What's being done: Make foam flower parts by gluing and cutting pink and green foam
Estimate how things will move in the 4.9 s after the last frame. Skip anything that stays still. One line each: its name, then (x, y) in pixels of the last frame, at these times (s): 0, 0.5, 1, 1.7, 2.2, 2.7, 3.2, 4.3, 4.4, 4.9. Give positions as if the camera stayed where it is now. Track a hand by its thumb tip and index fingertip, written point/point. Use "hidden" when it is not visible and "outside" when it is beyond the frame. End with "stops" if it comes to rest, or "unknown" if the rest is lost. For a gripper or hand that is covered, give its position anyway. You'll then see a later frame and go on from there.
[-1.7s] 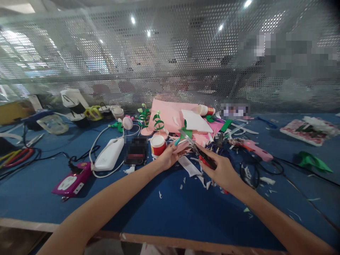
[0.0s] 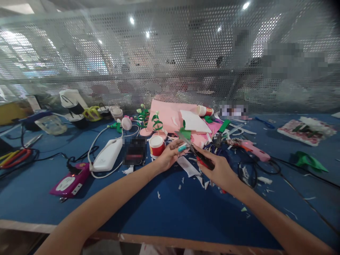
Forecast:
red and black scissors: (202, 157) (202, 157) (201, 160) (206, 152) (206, 152) (203, 158) (204, 156) (203, 160) (203, 161) (204, 163)
round pink foam-covered base: (181, 145) (181, 146) (179, 146) (179, 146) (180, 148) (183, 153) (189, 155) (180, 146) stops
left hand: (183, 151)/(185, 141) (185, 153)/(185, 141) (182, 147)/(183, 140) (174, 139)/(183, 138) (171, 137)/(186, 140) (170, 136)/(188, 140) (191, 170)/(185, 137) (180, 153)/(180, 151) (182, 151)/(183, 148) (186, 151)/(185, 146)
right hand: (201, 164)/(194, 146) (200, 163)/(193, 146) (199, 165)/(192, 147) (202, 158)/(202, 141) (203, 158)/(203, 140) (200, 163)/(198, 144) (201, 161)/(199, 142) (196, 164)/(199, 142) (196, 164)/(198, 143) (195, 165)/(196, 145)

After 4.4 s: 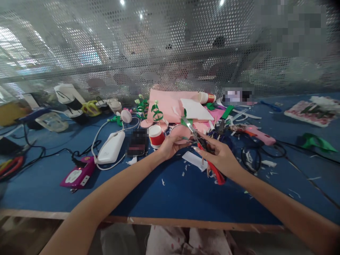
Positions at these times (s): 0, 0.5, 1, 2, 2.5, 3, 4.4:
left hand: (183, 139)/(184, 137) (187, 139)/(187, 134) (190, 144)/(189, 139) (188, 142)/(188, 137) (188, 142)/(190, 138) (190, 143)/(192, 138) (187, 141)/(185, 136)
right hand: (198, 151)/(199, 131) (197, 152)/(198, 133) (196, 153)/(198, 134) (196, 155)/(197, 136) (196, 156)/(197, 137) (196, 155)/(195, 137) (196, 154)/(196, 154)

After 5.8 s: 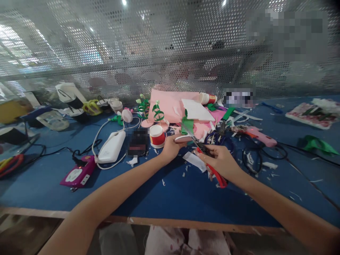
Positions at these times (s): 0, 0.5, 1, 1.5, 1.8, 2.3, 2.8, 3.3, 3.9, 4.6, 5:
left hand: (190, 143)/(191, 139) (190, 142)/(190, 137) (190, 144)/(190, 138) (191, 143)/(191, 140) (190, 142)/(188, 137) (190, 143)/(191, 139) (191, 142)/(187, 134) (189, 141)/(183, 129) (188, 142)/(186, 135) (187, 141)/(184, 132) (188, 143)/(187, 135)
right hand: (196, 156)/(196, 156) (197, 156)/(195, 155) (196, 156)/(196, 155) (196, 157)/(195, 156) (196, 156)/(195, 156) (196, 156)/(194, 155) (196, 153)/(198, 154) (198, 150)/(201, 151) (196, 154)/(198, 154) stops

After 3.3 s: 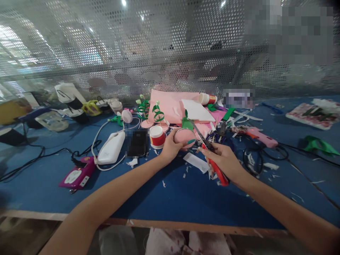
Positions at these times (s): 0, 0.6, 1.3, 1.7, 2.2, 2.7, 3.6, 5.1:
red and black scissors: (209, 149) (206, 152) (204, 152) (204, 152) (204, 153) (205, 153) (203, 155) (205, 152)
left hand: (189, 142)/(184, 130) (188, 143)/(186, 136) (187, 142)/(185, 133) (188, 144)/(187, 136) (190, 144)/(189, 138) (188, 141)/(185, 133) (190, 142)/(190, 137) (189, 144)/(189, 136)
right hand: (199, 151)/(202, 152) (197, 156)/(198, 155) (197, 157)/(198, 158) (196, 157)/(197, 157) (196, 158)/(197, 158) (196, 156)/(197, 156) (196, 161)/(194, 160) (196, 158)/(203, 156)

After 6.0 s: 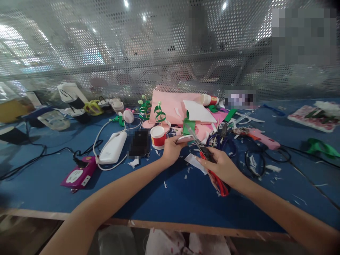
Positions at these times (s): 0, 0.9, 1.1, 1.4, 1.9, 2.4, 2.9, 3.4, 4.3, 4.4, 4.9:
left hand: (190, 144)/(192, 139) (189, 142)/(186, 131) (189, 143)/(187, 132) (190, 144)/(191, 136) (190, 144)/(190, 137) (189, 144)/(193, 139) (190, 146)/(195, 141) (189, 145)/(194, 140) (188, 144)/(190, 140) (189, 143)/(187, 133) (188, 142)/(185, 132)

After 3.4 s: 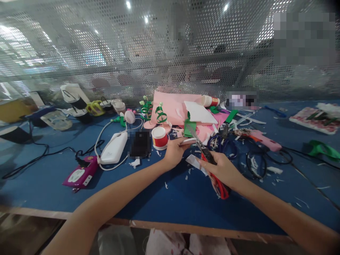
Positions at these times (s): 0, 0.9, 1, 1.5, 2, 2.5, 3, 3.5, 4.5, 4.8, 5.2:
left hand: (190, 146)/(195, 141) (189, 145)/(191, 140) (190, 143)/(188, 134) (189, 143)/(186, 133) (188, 142)/(190, 136) (188, 142)/(190, 136) (188, 144)/(193, 140) (188, 142)/(191, 138) (188, 144)/(192, 143) (190, 144)/(188, 134) (188, 140)/(185, 129)

